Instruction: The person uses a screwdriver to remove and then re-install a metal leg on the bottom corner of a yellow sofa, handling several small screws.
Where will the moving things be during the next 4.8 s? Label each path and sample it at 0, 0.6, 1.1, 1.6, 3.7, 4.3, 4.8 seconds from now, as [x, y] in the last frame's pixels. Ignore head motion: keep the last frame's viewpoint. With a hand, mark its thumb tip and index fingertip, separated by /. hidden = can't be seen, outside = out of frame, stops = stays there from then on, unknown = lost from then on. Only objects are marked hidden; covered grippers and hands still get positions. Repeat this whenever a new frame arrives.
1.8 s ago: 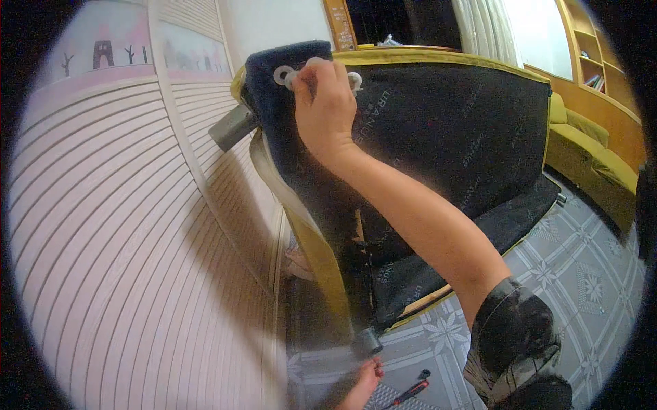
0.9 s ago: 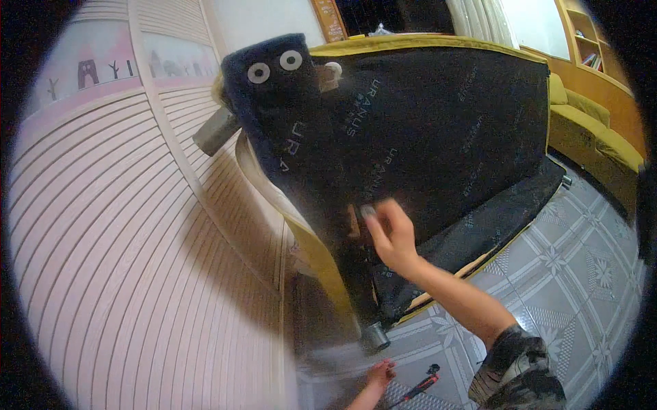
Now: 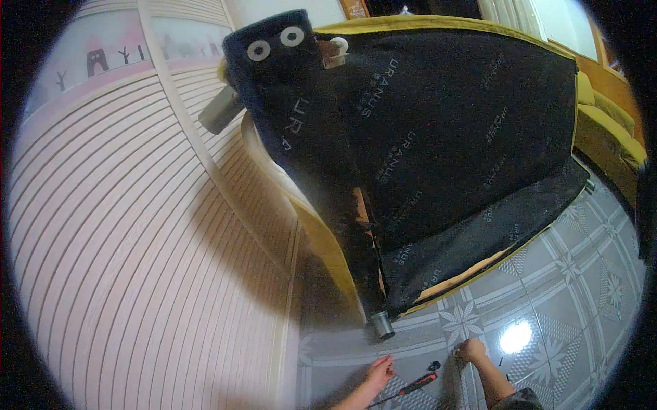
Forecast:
red and black screwdriver: [413, 386] [413, 386] [413, 386] [413, 386] [402, 388] [404, 397] [405, 390]
left hand: [390, 357]/[390, 357] [390, 359]/[389, 360] [391, 360]/[393, 361] [391, 359]/[393, 360] [378, 357]/[380, 355] [373, 354]/[375, 355] [362, 349]/[363, 351]
right hand: [459, 352]/[465, 351] [459, 353]/[462, 350] [455, 353]/[462, 349] [460, 352]/[464, 351] [422, 390]/[419, 382] [419, 394]/[417, 387] [420, 382]/[417, 376]

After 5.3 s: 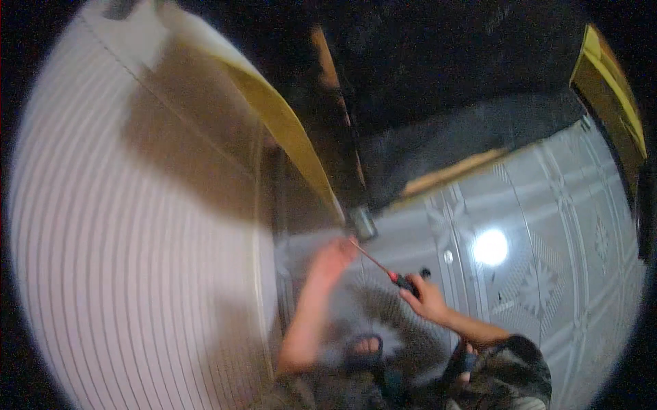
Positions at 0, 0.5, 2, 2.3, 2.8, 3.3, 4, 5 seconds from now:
red and black screwdriver: [397, 279] [397, 286] [372, 275] [372, 276] [371, 277] [367, 280] [374, 280] [372, 284]
left hand: [334, 244]/[341, 240] [344, 242]/[350, 241] [349, 220]/[355, 221] [350, 222]/[356, 223] [349, 220]/[355, 222] [358, 235]/[364, 241] [359, 238]/[367, 244] [362, 244]/[366, 251]
right hand: [403, 293]/[410, 278] [403, 297]/[409, 286] [381, 277]/[377, 284] [380, 278]/[376, 285] [380, 278]/[372, 285] [379, 279]/[365, 285] [376, 288]/[383, 282] [377, 288]/[374, 287]

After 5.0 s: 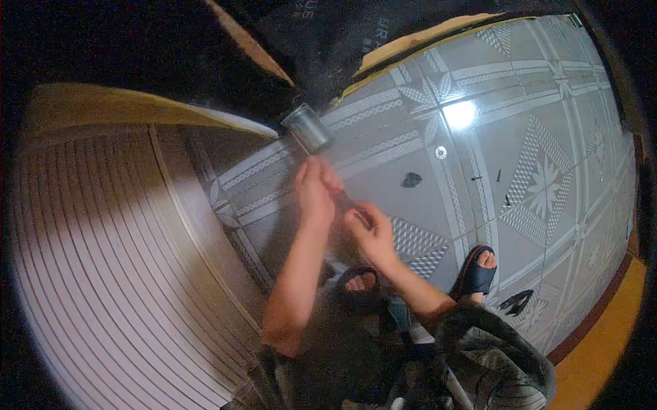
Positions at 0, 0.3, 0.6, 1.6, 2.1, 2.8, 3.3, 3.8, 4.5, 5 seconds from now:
red and black screwdriver: [343, 201] [341, 197] [341, 185] [367, 164] [365, 162] [346, 185] [326, 204] [332, 198] [322, 198] [321, 198]
left hand: [312, 154]/[322, 164] [312, 160]/[325, 165] [278, 134]/[279, 130] [295, 127]/[284, 124] [292, 124]/[279, 127] [294, 144]/[308, 145] [301, 148]/[307, 150] [306, 159]/[317, 165] [306, 169]/[315, 172] [304, 167]/[312, 167]
right hand: [352, 213]/[348, 210] [363, 206]/[351, 221] [366, 196]/[351, 207] [395, 176]/[387, 179] [394, 170]/[384, 187] [365, 202]/[356, 209] [345, 225]/[346, 213] [352, 216]/[345, 208] [347, 221]/[332, 225] [347, 218]/[333, 221]

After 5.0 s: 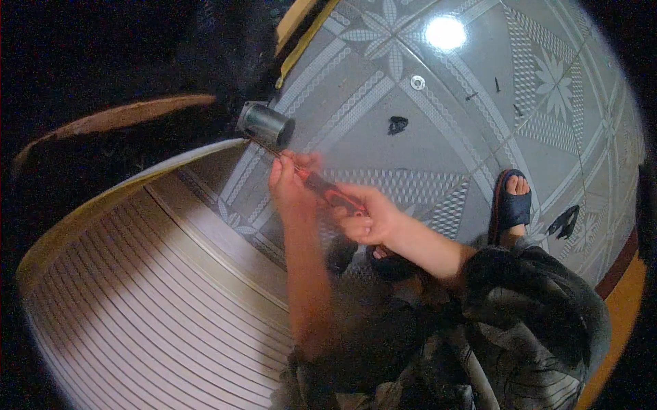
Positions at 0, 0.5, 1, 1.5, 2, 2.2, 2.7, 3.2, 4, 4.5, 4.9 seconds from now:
red and black screwdriver: [311, 180] [312, 173] [308, 180] [312, 176] [312, 172] [315, 168] [315, 174] [312, 169] [319, 169] [320, 172] [312, 177]
left hand: [284, 157]/[292, 153] [284, 153]/[292, 147] [279, 155]/[285, 148] [283, 157]/[290, 149] [289, 155]/[295, 149] [288, 153]/[297, 149] [288, 154]/[293, 151] [287, 153]/[292, 145] [290, 149]/[301, 146] [293, 147]/[303, 144] [285, 153]/[295, 151]
right hand: [344, 191]/[332, 198] [343, 175]/[330, 193] [333, 197]/[325, 191] [344, 182]/[332, 191] [345, 180]/[336, 183] [342, 188]/[339, 181] [345, 186]/[333, 198] [345, 177]/[333, 187] [334, 190]/[350, 170] [334, 190]/[344, 191] [337, 169]/[336, 193]

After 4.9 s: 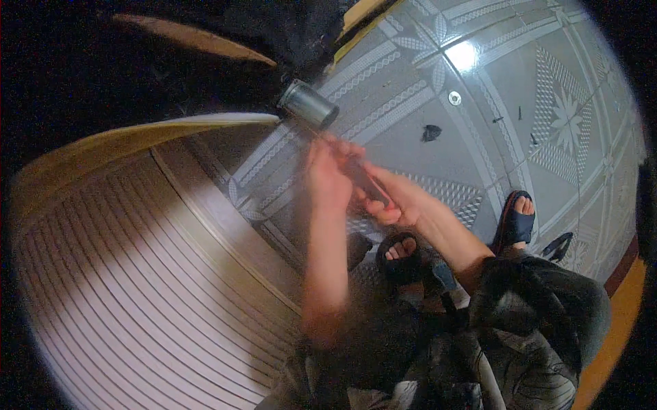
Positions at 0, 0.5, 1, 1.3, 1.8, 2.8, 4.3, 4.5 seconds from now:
red and black screwdriver: [350, 166] [361, 156] [354, 153] [347, 162] [364, 148] [346, 160] [341, 169] [355, 156]
left hand: [327, 136]/[338, 136] [333, 128]/[344, 127] [323, 128]/[334, 123] [323, 131]/[334, 125] [331, 122]/[342, 117] [323, 127]/[331, 120] [327, 146]/[337, 142] [336, 134]/[347, 131]
right hand: [376, 162]/[370, 186] [377, 168]/[381, 167] [371, 180]/[375, 173] [374, 169]/[366, 180] [373, 175]/[377, 156] [373, 171]/[356, 190] [368, 175]/[354, 197] [369, 182]/[376, 168]

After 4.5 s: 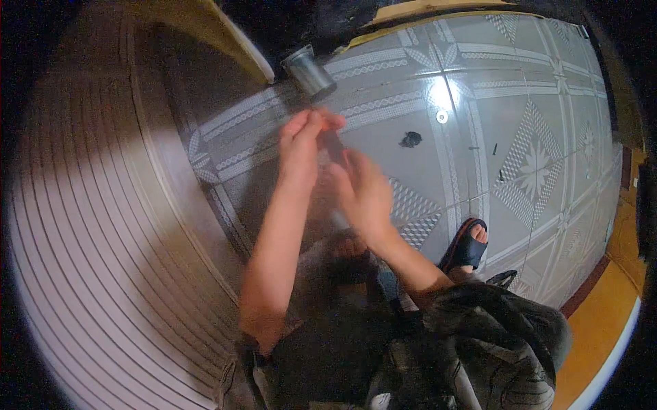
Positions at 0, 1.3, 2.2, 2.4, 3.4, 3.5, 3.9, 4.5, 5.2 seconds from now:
red and black screwdriver: [328, 137] [323, 133] [325, 132] [325, 130] [388, 193] [400, 207] [492, 217] [463, 205] [458, 183]
left hand: [316, 112]/[327, 112] [305, 113]/[313, 109] [276, 81]/[263, 82] [275, 81]/[265, 83] [275, 90]/[265, 89] [281, 106]/[271, 103] [359, 175]/[352, 173] [357, 124]/[355, 122] [294, 75]/[287, 82]
right hand: [337, 165]/[345, 155] [344, 145]/[330, 165] [340, 143]/[339, 155] [350, 137]/[330, 160] [406, 208]/[411, 203] [421, 220]/[425, 209] [505, 233]/[510, 221] [475, 221]/[481, 214] [471, 198]/[476, 191]

